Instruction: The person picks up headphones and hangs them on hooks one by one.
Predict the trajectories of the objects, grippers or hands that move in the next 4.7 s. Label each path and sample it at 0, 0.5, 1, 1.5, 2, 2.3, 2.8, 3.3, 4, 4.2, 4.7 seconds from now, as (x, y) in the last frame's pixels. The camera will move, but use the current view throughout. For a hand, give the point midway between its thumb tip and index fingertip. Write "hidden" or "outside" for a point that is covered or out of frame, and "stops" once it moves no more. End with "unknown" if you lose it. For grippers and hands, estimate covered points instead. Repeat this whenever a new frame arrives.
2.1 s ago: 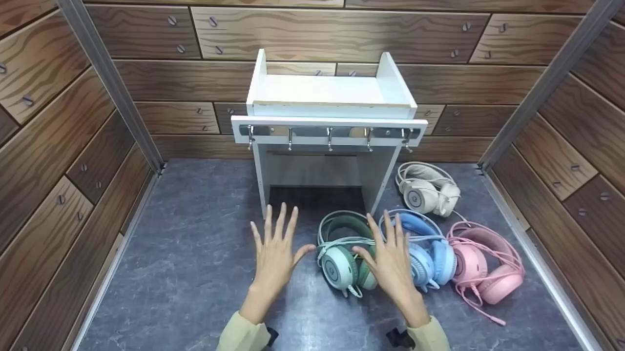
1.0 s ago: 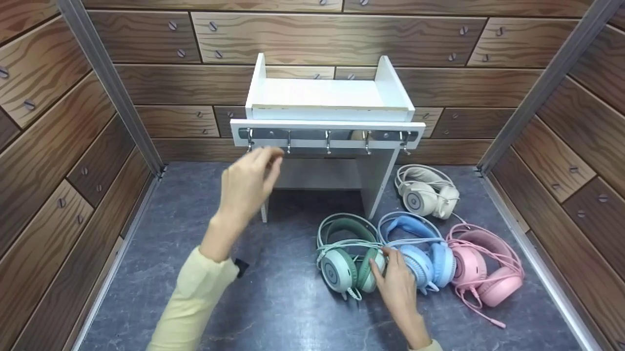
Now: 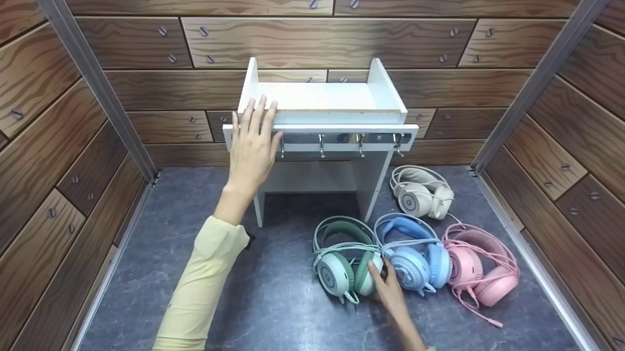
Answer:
green headphones: (346, 257) (346, 258) (344, 257) (336, 257) (338, 254) (341, 249) (350, 242) (365, 234) (383, 225) (386, 224) (391, 217)
right hand: (386, 263) (380, 264) (377, 265) (371, 267) (375, 262) (380, 261) (390, 258) (402, 254) (419, 249) (422, 249) (430, 243)

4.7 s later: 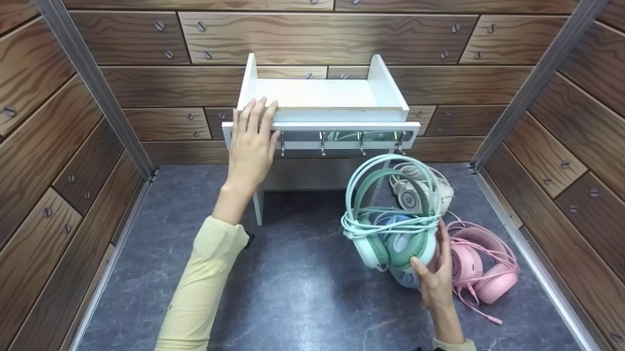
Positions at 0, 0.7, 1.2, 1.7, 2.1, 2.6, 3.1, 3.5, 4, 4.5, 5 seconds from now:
green headphones: (393, 215) (403, 207) (404, 202) (401, 198) (397, 191) (392, 187) stops
blue headphones: (410, 263) (410, 263) (410, 263) (410, 263) (410, 263) (410, 263) (410, 263) (410, 263) (410, 263) (410, 263) (413, 249)
right hand: (431, 241) (440, 231) (436, 228) (430, 219) (422, 215) (418, 213) (432, 219) (448, 228) (452, 244) (445, 251) (441, 253)

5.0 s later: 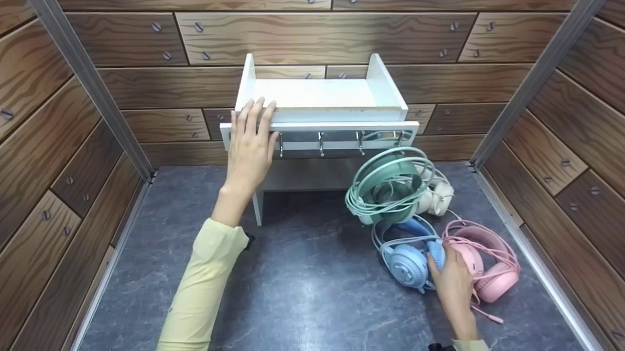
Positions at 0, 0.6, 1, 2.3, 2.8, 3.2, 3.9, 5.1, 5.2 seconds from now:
blue headphones: (410, 253) (401, 261) (401, 260) (392, 266) (372, 264) (355, 263) (339, 260) (329, 260) (329, 260)
right hand: (441, 253) (434, 258) (436, 259) (424, 268) (405, 269) (391, 268) (377, 264) (369, 264) (369, 265)

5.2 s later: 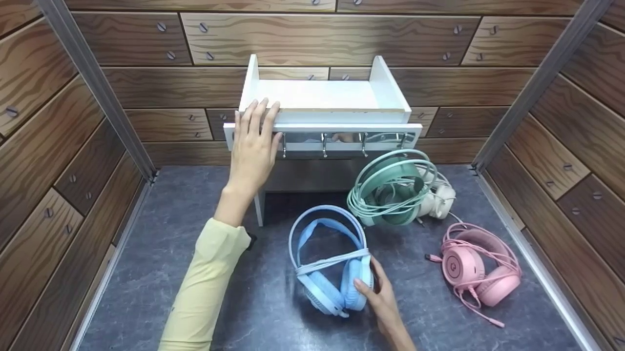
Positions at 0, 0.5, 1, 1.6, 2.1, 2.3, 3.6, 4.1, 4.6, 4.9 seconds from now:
blue headphones: (331, 261) (335, 257) (342, 249) (352, 241) (364, 228) (368, 222) (370, 211) (362, 204) (356, 199) (356, 199)
right hand: (370, 266) (375, 264) (383, 260) (394, 255) (406, 246) (410, 241) (408, 230) (393, 227) (386, 226) (394, 228)

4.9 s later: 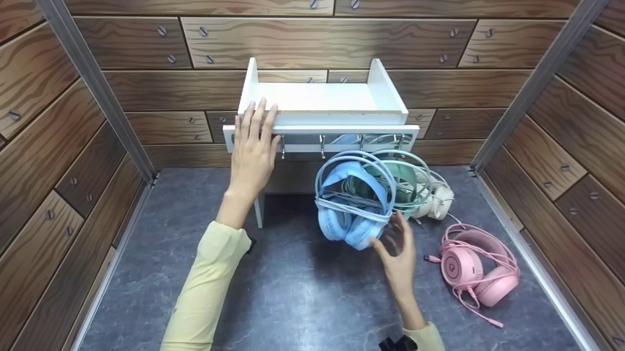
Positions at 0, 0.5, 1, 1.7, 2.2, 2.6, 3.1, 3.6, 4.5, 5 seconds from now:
pink headphones: (479, 266) (479, 266) (479, 266) (479, 266) (479, 266) (480, 266) (483, 265) (490, 254) (486, 244) (476, 241)
right hand: (392, 229) (408, 239) (464, 237) (503, 257) (509, 269) (509, 271) (510, 275) (519, 273) (513, 268) (506, 267)

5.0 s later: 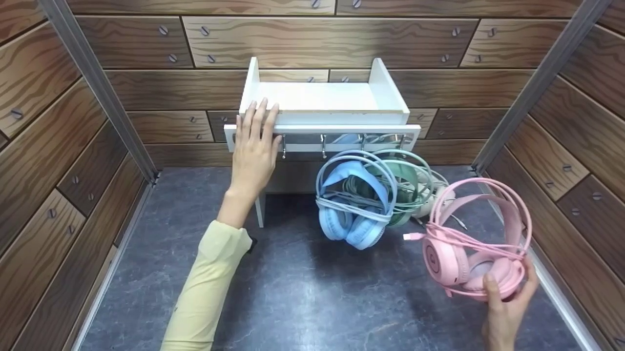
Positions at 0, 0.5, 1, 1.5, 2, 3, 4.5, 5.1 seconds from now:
pink headphones: (478, 241) (461, 240) (441, 237) (410, 235) (381, 231) (338, 223) (293, 210) (288, 206)
left hand: (290, 127) (290, 127) (290, 128) (285, 127) (257, 141) stops
right hand: (507, 267) (496, 266) (477, 264) (449, 259) (422, 253) (376, 241) (328, 233) (317, 232)

